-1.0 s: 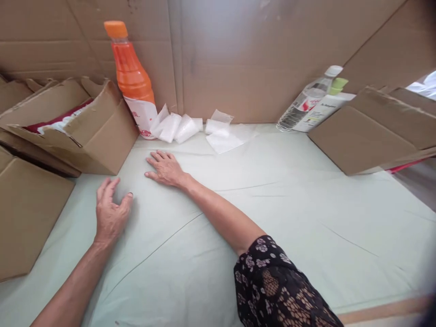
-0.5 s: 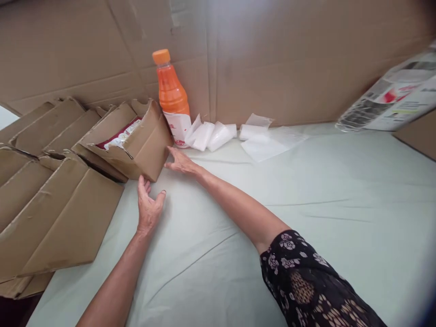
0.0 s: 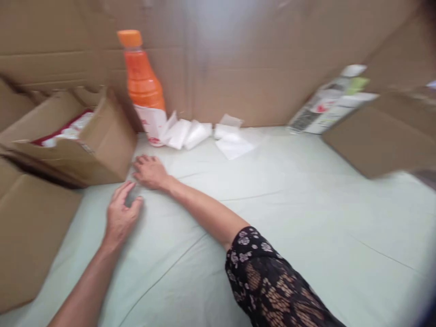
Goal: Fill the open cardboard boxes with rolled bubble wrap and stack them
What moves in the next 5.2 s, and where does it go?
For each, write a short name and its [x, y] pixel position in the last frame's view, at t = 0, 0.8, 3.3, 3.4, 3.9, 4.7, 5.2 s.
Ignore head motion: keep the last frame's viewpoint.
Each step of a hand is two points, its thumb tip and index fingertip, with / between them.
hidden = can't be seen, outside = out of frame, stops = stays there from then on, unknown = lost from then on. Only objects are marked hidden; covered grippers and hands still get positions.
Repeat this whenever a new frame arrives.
open cardboard box with red snack packets: [381, 136] hidden [215, 206] [214, 209] [201, 179] [214, 186] [214, 186]
bubble wrap strip: [235, 144] [235, 144] [235, 144] [235, 144] [235, 144] [288, 197] [252, 274]
left hand: [141, 196]/[137, 184] [144, 199]/[143, 194] [160, 241]/[155, 227] [162, 256]/[157, 243] [169, 221]/[162, 203] [169, 246]/[146, 213] outside

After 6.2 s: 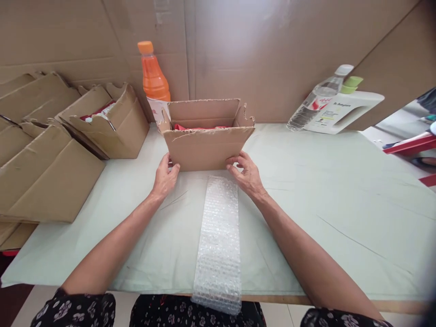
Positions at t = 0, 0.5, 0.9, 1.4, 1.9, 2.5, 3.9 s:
bubble wrap strip: [219, 241] [220, 240] [218, 238] [213, 242] [214, 226] [207, 230] [195, 253]
left hand: [178, 164]/[177, 151] [204, 265]/[211, 241] [193, 291]/[204, 272] [177, 313]/[209, 293] [196, 256]/[198, 232] [196, 260]/[199, 243] [189, 263]/[175, 225]
right hand: [227, 166]/[224, 163] [223, 200]/[214, 192] [235, 218]/[222, 209] [235, 300]/[223, 295] [230, 281]/[228, 259] [225, 278]/[219, 266] [203, 271]/[201, 249]

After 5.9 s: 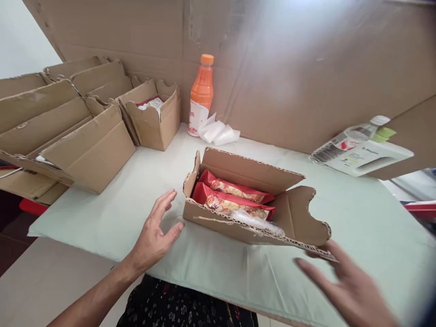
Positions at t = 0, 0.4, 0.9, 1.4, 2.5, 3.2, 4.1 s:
open cardboard box with red snack packets: [249, 204] [282, 205] [126, 170] [116, 146] stops
bubble wrap strip: [258, 223] [258, 223] [258, 223] [258, 223] [258, 223] [145, 148] hidden
left hand: [179, 219]/[177, 193] [226, 238]/[215, 199] [141, 233]/[116, 211] [128, 207]/[118, 187] [168, 180]/[177, 176] unknown
right hand: [297, 247]/[299, 230] [291, 236]/[291, 234] [165, 176]/[167, 161] [150, 192]/[148, 170] [179, 166]/[177, 163] [140, 134]/[140, 140] [160, 109]/[160, 108]

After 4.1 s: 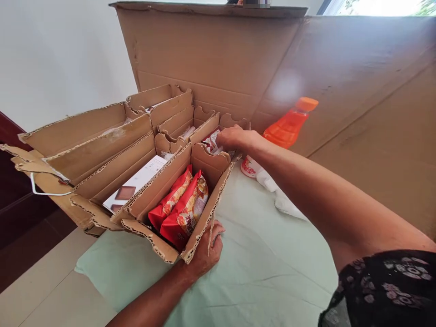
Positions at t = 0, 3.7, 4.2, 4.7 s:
right hand: [221, 148]/[221, 146] [169, 159]/[167, 159] [176, 151]/[171, 152] unknown

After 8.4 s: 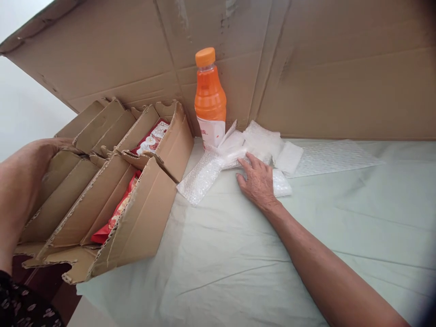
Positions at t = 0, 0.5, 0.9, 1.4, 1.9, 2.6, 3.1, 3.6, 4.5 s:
right hand: [239, 174]/[237, 159] [239, 174]/[237, 159] [239, 173]/[236, 158] [276, 182]/[278, 165] [283, 186]/[278, 182] [280, 184]/[274, 174] [280, 189]/[276, 171] [293, 182]/[284, 177] [310, 257]/[296, 241]

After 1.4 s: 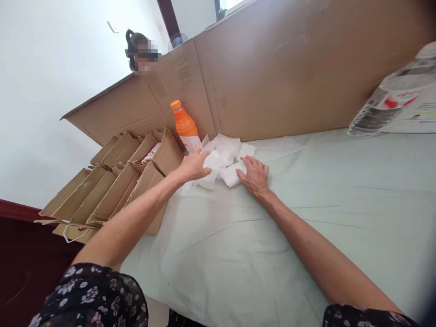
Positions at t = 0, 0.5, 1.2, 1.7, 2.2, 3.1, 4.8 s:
open cardboard box with red snack packets: [133, 200] [133, 200] [133, 200] [133, 200] [133, 200] [133, 200] [230, 193]
left hand: [207, 170]/[208, 154] [195, 180]/[193, 181] [237, 182]/[232, 168] [224, 187]/[214, 168] [215, 204]/[207, 184] [125, 286]/[88, 272] [207, 220]/[199, 211]
right hand: [237, 171]/[237, 160] [240, 172]/[238, 171] [240, 172]/[237, 167] [237, 173]/[234, 163] [245, 168]/[242, 167] [248, 206]/[242, 199] unknown

